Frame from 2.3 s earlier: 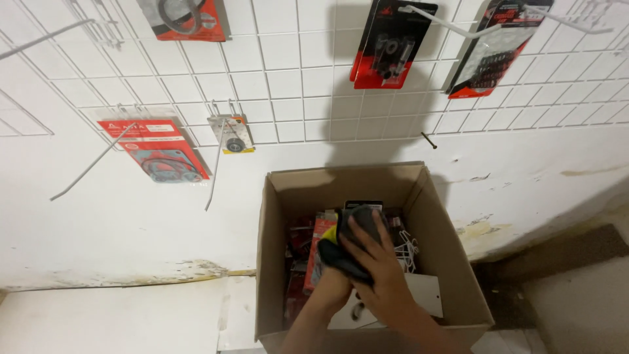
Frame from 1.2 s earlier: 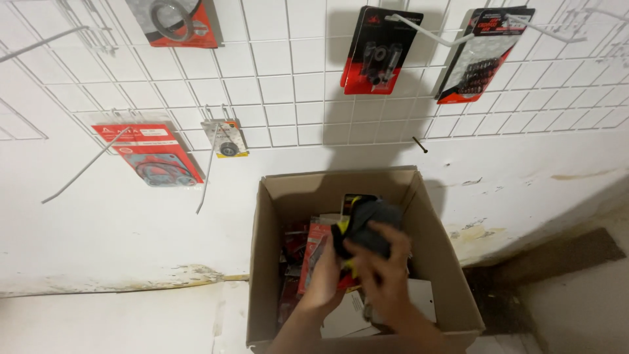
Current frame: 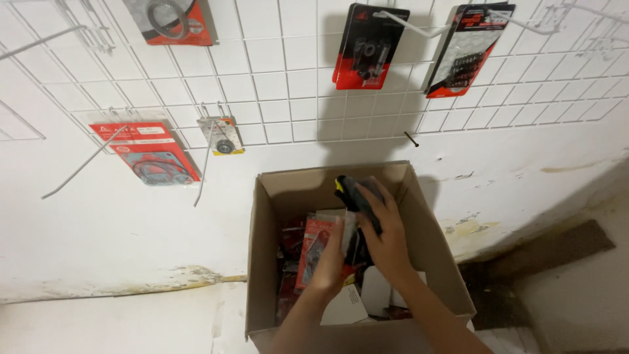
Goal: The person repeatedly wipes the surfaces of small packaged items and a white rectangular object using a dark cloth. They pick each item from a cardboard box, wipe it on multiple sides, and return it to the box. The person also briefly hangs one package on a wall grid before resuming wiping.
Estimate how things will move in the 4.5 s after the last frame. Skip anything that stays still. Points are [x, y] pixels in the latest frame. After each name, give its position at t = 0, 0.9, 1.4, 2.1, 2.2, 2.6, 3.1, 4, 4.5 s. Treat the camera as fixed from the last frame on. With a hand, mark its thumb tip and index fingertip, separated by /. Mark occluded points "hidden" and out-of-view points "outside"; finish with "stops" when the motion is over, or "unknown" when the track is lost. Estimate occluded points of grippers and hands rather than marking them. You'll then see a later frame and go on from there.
dark gray and yellow cloth: [362, 201] [340, 244] [342, 252] [347, 246] [354, 223] [343, 231] [358, 203] [352, 213] [354, 212]
black, white and red blister pack: [353, 238] [343, 228] [333, 228] [337, 224] [344, 232] [345, 232] [351, 247] [347, 233] [347, 243]
left hand: [337, 229]/[345, 220] [313, 217]/[337, 225] [317, 218]/[336, 213] [327, 222]/[345, 219] [336, 225]/[352, 220] [321, 221]/[346, 218] [338, 231]/[359, 226] [333, 232]/[352, 227] [331, 230]/[352, 225]
right hand: [361, 217]/[362, 188] [356, 260]/[339, 251] [351, 274]/[337, 260] [356, 259]/[354, 224] [362, 234]/[362, 200] [350, 246]/[345, 215] [356, 222]/[348, 191] [350, 241]/[352, 219] [359, 235]/[361, 212]

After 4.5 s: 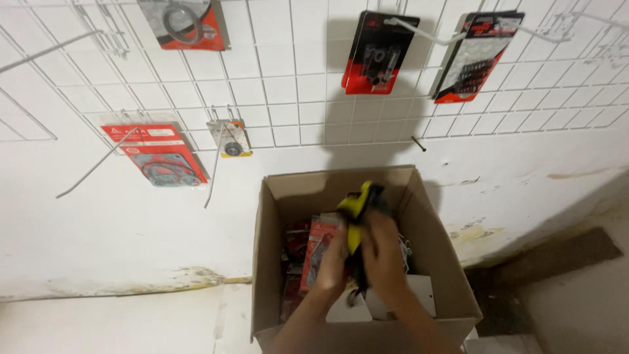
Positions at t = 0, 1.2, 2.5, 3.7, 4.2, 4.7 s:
dark gray and yellow cloth: [362, 214] [389, 210] [379, 226] [362, 218] [391, 254] [384, 240]
black, white and red blister pack: [354, 246] [365, 243] [350, 227] [350, 237] [335, 227] [343, 231]
left hand: [338, 232]/[359, 228] [350, 231]/[363, 233] [329, 217]/[355, 209] [337, 228]/[357, 221] [339, 221]/[334, 200] [353, 242]/[348, 219]
right hand: [366, 238]/[369, 215] [395, 211]/[397, 192] [384, 254]/[378, 229] [355, 239]/[354, 214] [421, 245]/[412, 233] [398, 245]/[394, 221]

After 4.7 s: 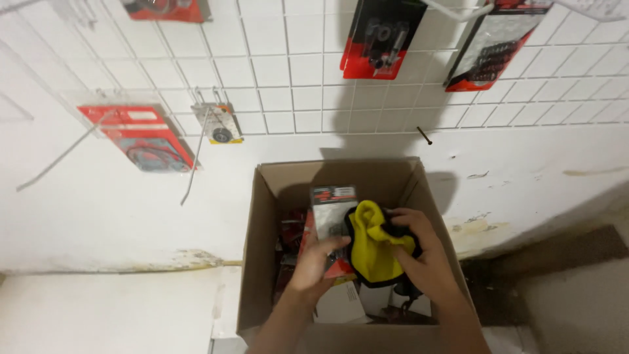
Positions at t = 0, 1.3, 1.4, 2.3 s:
dark gray and yellow cloth: [379, 244] [341, 227] [348, 224] [325, 234]
left hand: [344, 245]/[342, 218] [315, 223]/[349, 224] [316, 224]/[348, 224] [309, 217]/[339, 220]
right hand: [394, 250]/[391, 224] [351, 258]/[337, 224] [353, 256]/[342, 223] [338, 270]/[321, 233]

